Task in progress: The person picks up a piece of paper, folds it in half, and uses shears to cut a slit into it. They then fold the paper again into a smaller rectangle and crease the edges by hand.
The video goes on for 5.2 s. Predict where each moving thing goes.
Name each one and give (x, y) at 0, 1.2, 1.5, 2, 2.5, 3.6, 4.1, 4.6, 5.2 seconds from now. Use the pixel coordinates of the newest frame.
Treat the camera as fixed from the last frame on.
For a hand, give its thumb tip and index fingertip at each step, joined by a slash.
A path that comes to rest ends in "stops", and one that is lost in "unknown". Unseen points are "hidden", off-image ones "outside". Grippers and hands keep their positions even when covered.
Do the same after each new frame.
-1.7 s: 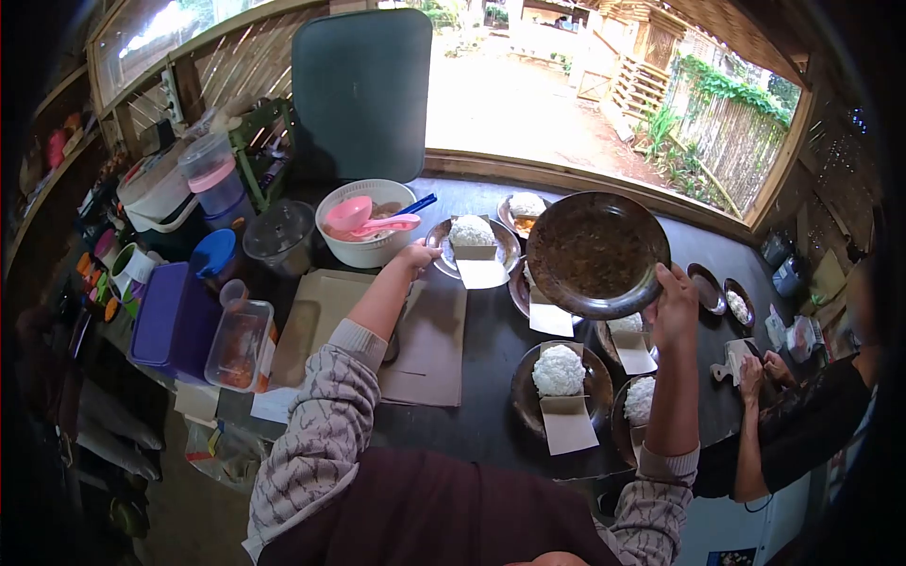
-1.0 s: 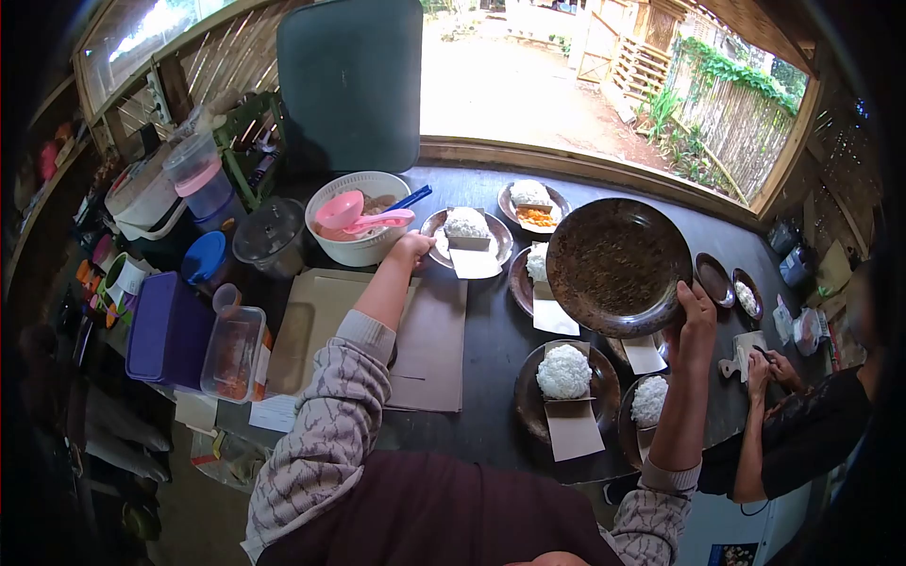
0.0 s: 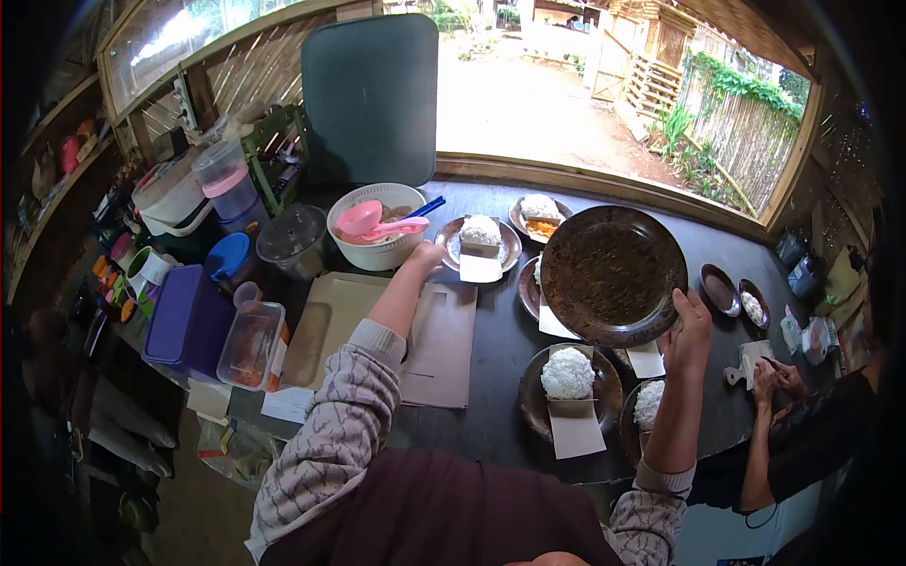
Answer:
empty dark brown plate: (614, 275) (363, 378) (375, 416) (337, 417) (321, 436) (329, 434) (334, 436) stops
black-handled shears: (395, 321) (395, 321) (395, 321) (381, 334) (378, 375) (301, 457) stops
sheet of brown wrapping paper: (344, 304) (344, 304) (344, 304) (344, 304) (344, 304) (353, 321) (352, 322) (351, 321) (359, 325)
left hand: (443, 244)/(440, 244) (330, 380)/(335, 374) (342, 407)/(349, 401) (308, 414)/(315, 410) (299, 436)/(303, 432) (305, 435)/(310, 427) stops
right hand: (680, 284)/(668, 279) (419, 363)/(433, 363) (395, 312)/(401, 314) (394, 341)/(401, 325) (390, 353)/(386, 335) (372, 342)/(371, 330) (362, 350)/(372, 331) (366, 353)/(369, 334) (366, 332)/(367, 319)

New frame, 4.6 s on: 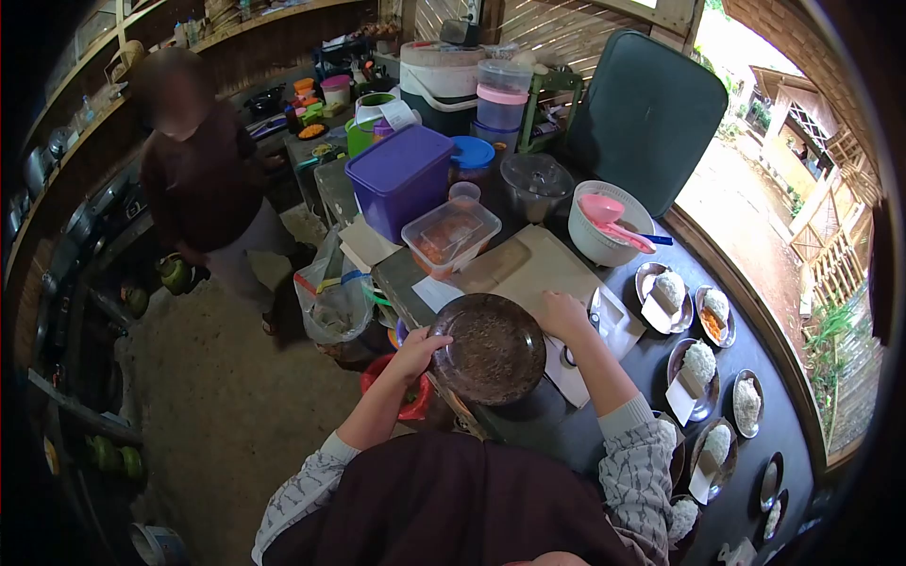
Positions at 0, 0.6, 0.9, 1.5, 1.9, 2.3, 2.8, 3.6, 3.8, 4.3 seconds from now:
empty dark brown plate: (487, 348) (490, 349) (504, 334) (534, 295) (527, 291) (519, 287) stops
sheet of brown wrapping paper: (539, 277) (546, 284) (595, 277) (613, 243) (478, 251) (374, 314) (272, 315) (347, 301) (393, 295) (536, 327)
left hand: (450, 334)/(454, 333) (452, 334)/(458, 331) (470, 321)/(471, 324) (509, 284)/(502, 284) (463, 309)/(471, 287) (378, 337)/(397, 322) (312, 328)/(318, 312) (372, 308)/(394, 280) (438, 307)/(439, 290) (520, 331)/(534, 324)
right hand: (537, 310)/(548, 298) (553, 294)/(559, 286) (596, 268)/(605, 267) (632, 245)/(632, 224) (558, 253)/(541, 220) (428, 280)/(416, 252) (352, 308)/(344, 288) (401, 325)/(381, 247) (433, 336)/(436, 237) (547, 310)/(544, 298)

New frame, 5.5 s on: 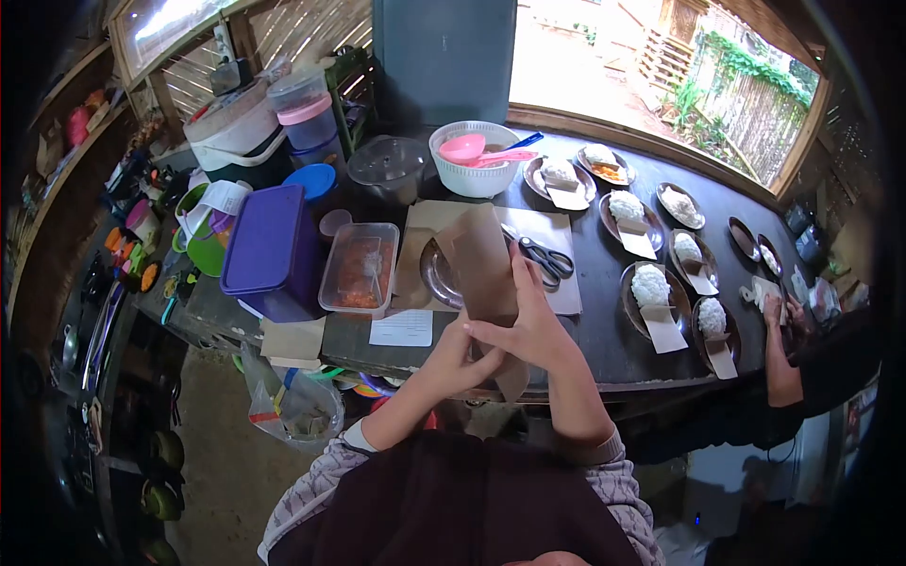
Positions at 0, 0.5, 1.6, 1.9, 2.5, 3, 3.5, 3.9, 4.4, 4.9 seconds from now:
sheet of brown wrapping paper: (487, 290) (525, 308) (551, 301) (569, 298) (548, 304) (548, 333) (510, 348) (510, 330) (517, 333) (525, 333)
left hand: (498, 346)/(499, 303) (484, 312)/(496, 293) (512, 307)/(506, 278) (525, 310)/(524, 295) (545, 309)/(550, 296) (526, 312)/(531, 312) (449, 341)/(451, 342) (440, 347)/(446, 350) (451, 342)/(448, 341) (455, 339)/(452, 323)
right hand: (471, 328)/(521, 239) (567, 318)/(558, 294) (604, 285)/(603, 290) (618, 285)/(618, 284) (590, 330)/(593, 296) (568, 333)/(561, 315) (563, 348)/(556, 327) (575, 321)/(574, 302) (575, 340)/(575, 337) (582, 340)/(582, 333)

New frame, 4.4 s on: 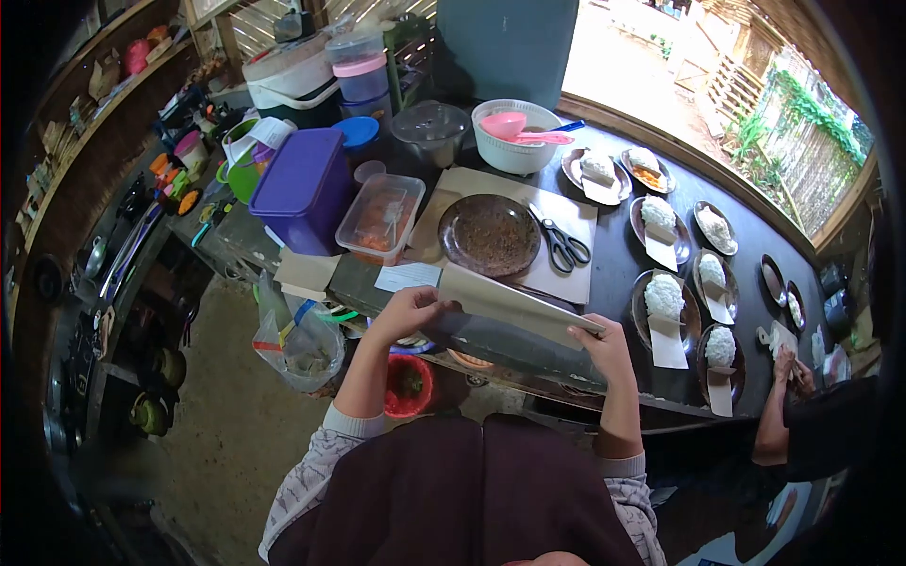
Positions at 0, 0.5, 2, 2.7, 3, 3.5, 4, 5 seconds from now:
left hand: (448, 298)/(448, 299) (452, 296)/(454, 280) (455, 299)/(442, 305) (456, 298)/(440, 303) (456, 302)/(433, 304) (453, 301)/(445, 306) (455, 301)/(446, 306) (455, 312)/(441, 298)
right hand: (571, 327)/(573, 325) (579, 328)/(580, 322) (586, 323)/(584, 325) (586, 327)/(583, 323) (586, 329)/(584, 322) (580, 337)/(576, 328) (582, 332)/(586, 318) (579, 338)/(596, 313)

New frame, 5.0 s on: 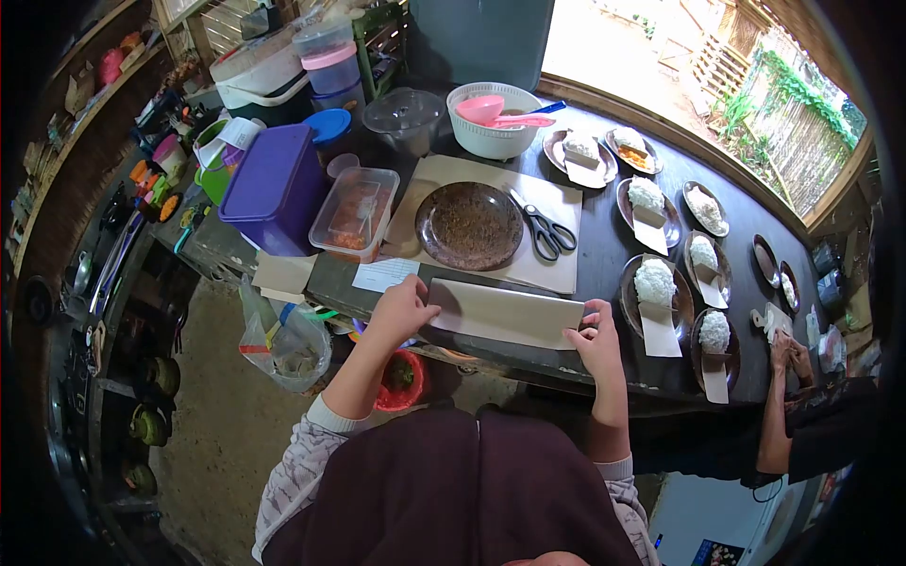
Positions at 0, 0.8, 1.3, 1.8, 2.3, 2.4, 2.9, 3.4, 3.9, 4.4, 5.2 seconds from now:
left hand: (436, 308)/(422, 294) (464, 326)/(485, 309) (486, 329)/(493, 302) (495, 319)/(492, 287) (486, 316)/(480, 286) (481, 314)/(475, 284) (459, 305)/(451, 282) (448, 304)/(439, 281) (447, 306)/(435, 279) (447, 302)/(442, 271) (486, 311)/(490, 285)
right hand: (567, 329)/(584, 302) (513, 338)/(501, 324) (506, 331)/(499, 290) (510, 322)/(505, 288) (524, 322)/(516, 291) (526, 322)/(519, 292) (559, 330)/(554, 304) (579, 324)/(582, 315) (580, 325)/(584, 313) (575, 307)/(575, 298) (514, 309)/(517, 294)

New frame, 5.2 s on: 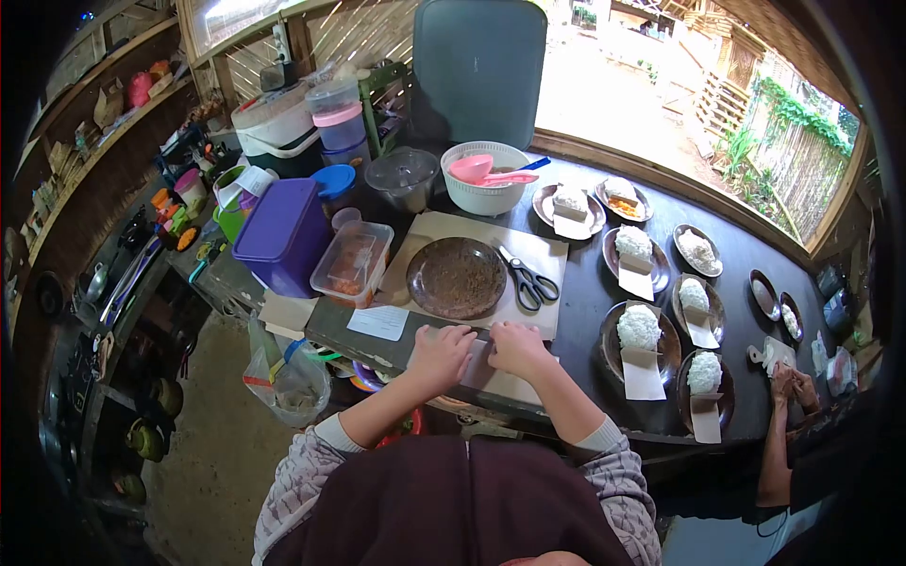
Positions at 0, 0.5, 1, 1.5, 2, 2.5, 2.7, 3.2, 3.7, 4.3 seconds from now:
left hand: (467, 356)/(471, 332) (474, 356)/(478, 339) (472, 354)/(478, 326) (468, 355)/(477, 328) (473, 350)/(478, 333) (476, 357)/(474, 348) (476, 351)/(473, 346) (482, 347)/(481, 340) (464, 337)/(463, 333) (456, 335)/(460, 329)
right hand: (494, 355)/(497, 341) (493, 356)/(493, 336) (493, 355)/(492, 334) (491, 358)/(489, 337) (492, 356)/(492, 333) (492, 355)/(494, 345) (499, 348)/(498, 342) (493, 345)/(496, 335) (513, 331)/(521, 326) (509, 315)/(507, 309)

